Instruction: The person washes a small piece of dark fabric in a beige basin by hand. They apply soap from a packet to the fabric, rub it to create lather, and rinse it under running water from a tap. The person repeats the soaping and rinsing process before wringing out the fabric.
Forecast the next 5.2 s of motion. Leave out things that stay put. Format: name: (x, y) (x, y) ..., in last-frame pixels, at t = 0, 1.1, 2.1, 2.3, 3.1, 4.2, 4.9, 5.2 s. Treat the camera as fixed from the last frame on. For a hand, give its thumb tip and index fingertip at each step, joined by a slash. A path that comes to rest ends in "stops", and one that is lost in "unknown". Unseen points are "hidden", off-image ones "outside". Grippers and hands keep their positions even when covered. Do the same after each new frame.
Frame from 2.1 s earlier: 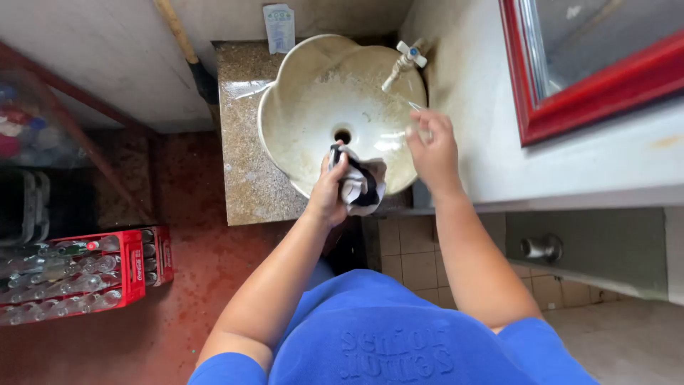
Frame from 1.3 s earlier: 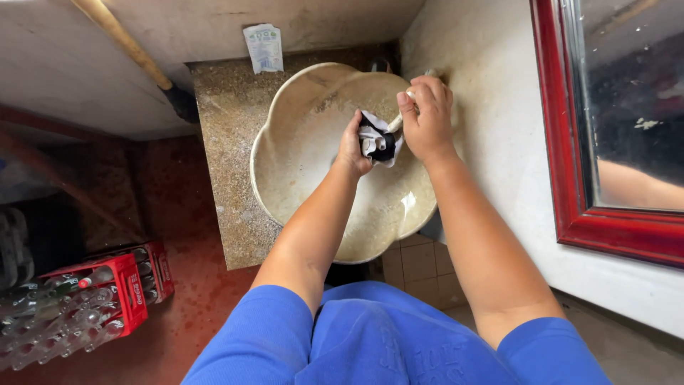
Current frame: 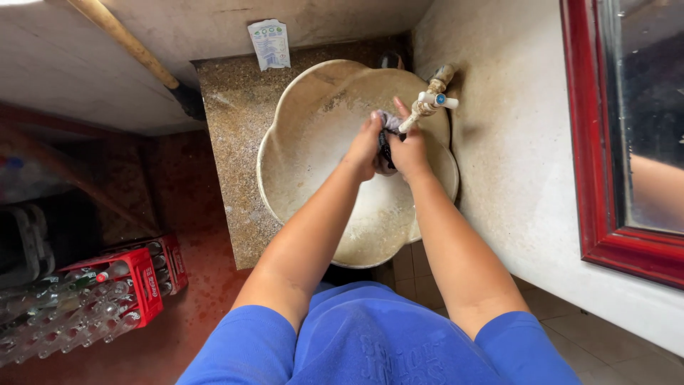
small black and grey cloth: (387, 139) (388, 136) (388, 135) (388, 135) (389, 153) (380, 137) (391, 153) (393, 145)
left hand: (378, 104)/(375, 110) (394, 114)/(391, 100) (384, 121)/(384, 111) (378, 119)/(389, 130) (392, 128)/(385, 124) (365, 121)/(375, 140) (383, 121)/(384, 139) (386, 105)/(386, 129)
right hand: (385, 130)/(394, 106) (396, 138)/(413, 109) (381, 137)/(392, 111) (383, 130)/(385, 119) (399, 133)/(403, 135) (385, 128)/(384, 142) (397, 135)/(398, 138) (407, 132)/(412, 130)

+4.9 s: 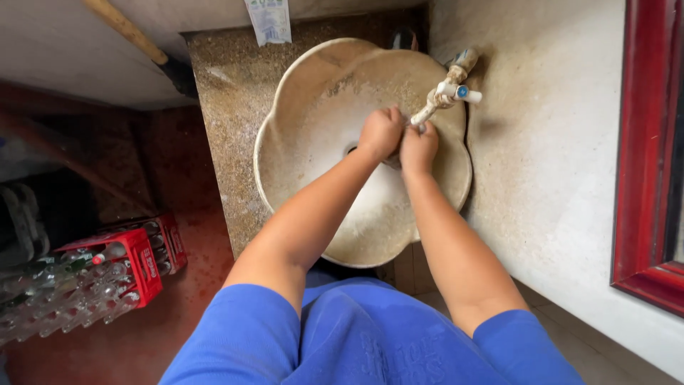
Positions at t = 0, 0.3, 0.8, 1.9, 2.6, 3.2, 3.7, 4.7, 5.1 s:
small black and grey cloth: (401, 144) (404, 139) (402, 124) (395, 136) (400, 142) (399, 137) (386, 134) (397, 140) (387, 138)
left hand: (394, 110)/(394, 129) (399, 94)/(398, 120) (399, 114)/(396, 111) (389, 115)/(388, 108) (406, 109)/(402, 121) (400, 102)/(398, 109) (377, 112)/(385, 133) (395, 111)/(400, 128) (385, 106)/(391, 121)
right hand: (409, 125)/(409, 128) (421, 126)/(426, 123) (400, 124)/(419, 113) (412, 122)/(404, 116) (410, 109)/(408, 112) (405, 117)/(407, 123) (384, 118)/(381, 133) (404, 114)/(401, 135) (399, 111)/(394, 127)

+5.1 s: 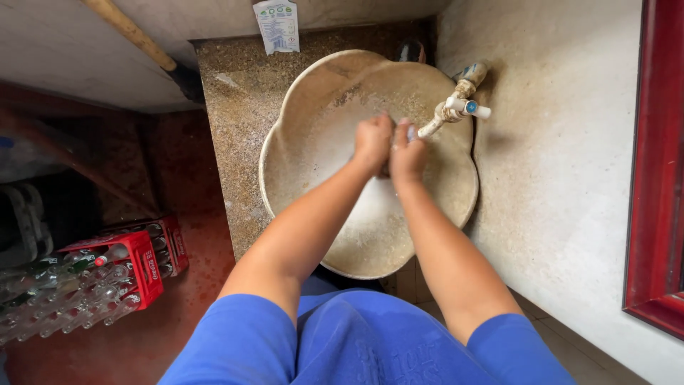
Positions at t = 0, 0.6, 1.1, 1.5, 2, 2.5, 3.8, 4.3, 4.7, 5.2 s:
small black and grey cloth: (391, 150) (393, 147) (377, 153) (391, 159) (393, 154) (398, 154) (401, 151) (400, 134) (399, 152) (390, 149)
left hand: (390, 118)/(395, 132) (397, 97)/(392, 119) (391, 113)/(389, 139) (399, 109)/(398, 135) (407, 116)/(400, 135) (394, 100)/(394, 123) (394, 132)/(390, 129) (387, 116)/(396, 133) (397, 121)/(396, 144) (393, 120)/(385, 112)
right hand: (404, 123)/(399, 138) (410, 138)/(418, 115) (392, 131)/(390, 145) (412, 118)/(402, 130) (410, 125)/(412, 118) (417, 130)/(413, 124) (403, 135)/(409, 137) (390, 121)/(404, 114) (407, 119)/(403, 125) (404, 134)/(404, 133)

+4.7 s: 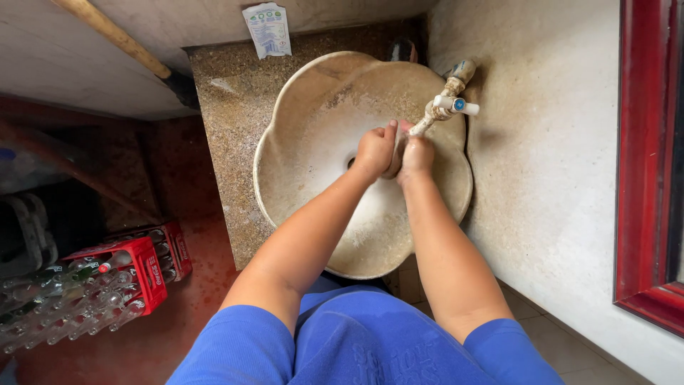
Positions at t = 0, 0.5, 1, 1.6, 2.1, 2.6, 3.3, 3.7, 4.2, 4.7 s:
small black and grey cloth: (397, 152) (387, 150) (394, 137) (394, 145) (372, 169) (339, 159) (301, 145) (307, 146) (296, 152) (311, 154)
white printed soap packet: (268, 30) (268, 30) (268, 30) (268, 30) (268, 30) (268, 30) (265, 27) (233, 7) (318, 155) (325, 199)
left hand: (394, 122)/(394, 145) (388, 120)/(381, 113) (391, 133)/(387, 141) (392, 142)/(383, 124) (370, 156)/(364, 139) (331, 154)/(329, 152) (301, 142)/(305, 139) (301, 139)/(306, 135) (288, 137)/(302, 135) (284, 151)/(296, 150)
right hand: (404, 119)/(400, 125) (400, 134)/(401, 133) (405, 113)/(399, 122) (433, 100)/(463, 101) (401, 152)/(418, 149) (358, 141)/(364, 126) (267, 43)/(271, 38) (244, 32)/(245, 20) (317, 164)/(327, 124) (329, 202)/(328, 192)

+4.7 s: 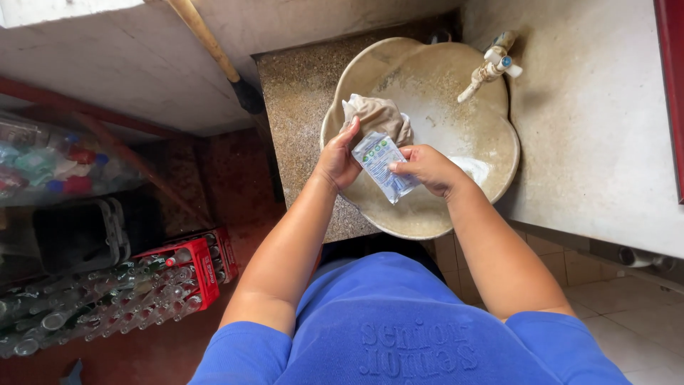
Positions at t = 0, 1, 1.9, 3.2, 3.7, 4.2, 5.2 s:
small black and grey cloth: (379, 118) (379, 125) (378, 122) (373, 126) (372, 130) stops
white printed soap packet: (386, 167) (393, 160) (390, 155) (410, 145) (416, 138) (412, 146) (394, 144)
left hand: (357, 115)/(365, 117) (359, 118)/(366, 122) (385, 155)/(376, 132) (377, 143)/(368, 126) (375, 133)/(366, 125) (375, 137)/(366, 126) (365, 137)/(361, 126)
right hand: (391, 169)/(388, 161) (392, 149)/(393, 162) (391, 146)/(391, 159) (417, 141)/(413, 147) (423, 136)/(418, 136) (408, 149)/(416, 139) (388, 141)/(389, 163)

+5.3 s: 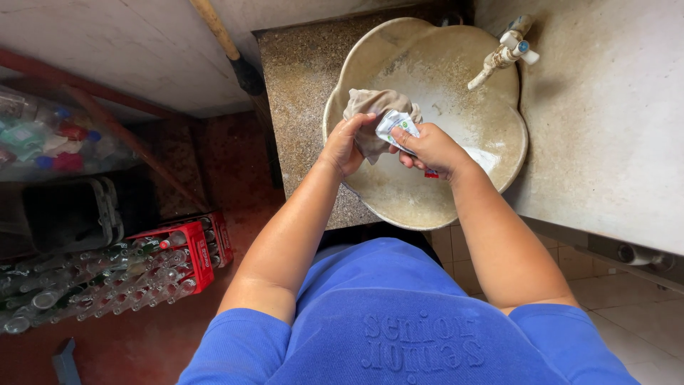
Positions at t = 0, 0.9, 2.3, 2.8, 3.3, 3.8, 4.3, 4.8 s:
small black and grey cloth: (374, 115) (384, 113) (386, 113) (385, 112) (369, 113) (363, 107) stops
white printed soap packet: (401, 130) (397, 148) (409, 172) (376, 1) (313, 20) (300, 38) (295, 15) (306, 7)
left hand: (373, 118)/(371, 109) (392, 137)/(383, 115) (368, 119)/(373, 109) (372, 108)/(378, 101) (364, 107)/(366, 103) (360, 105)/(363, 102) (366, 109)/(366, 107) (366, 109)/(366, 109)
right hand: (396, 125)/(396, 150) (391, 144)/(398, 161) (389, 159)/(407, 173) (376, 2)/outside (321, 9)/(318, 5) (304, 32)/(312, 25) (311, 19)/(308, 9) (313, 9)/(321, 6)

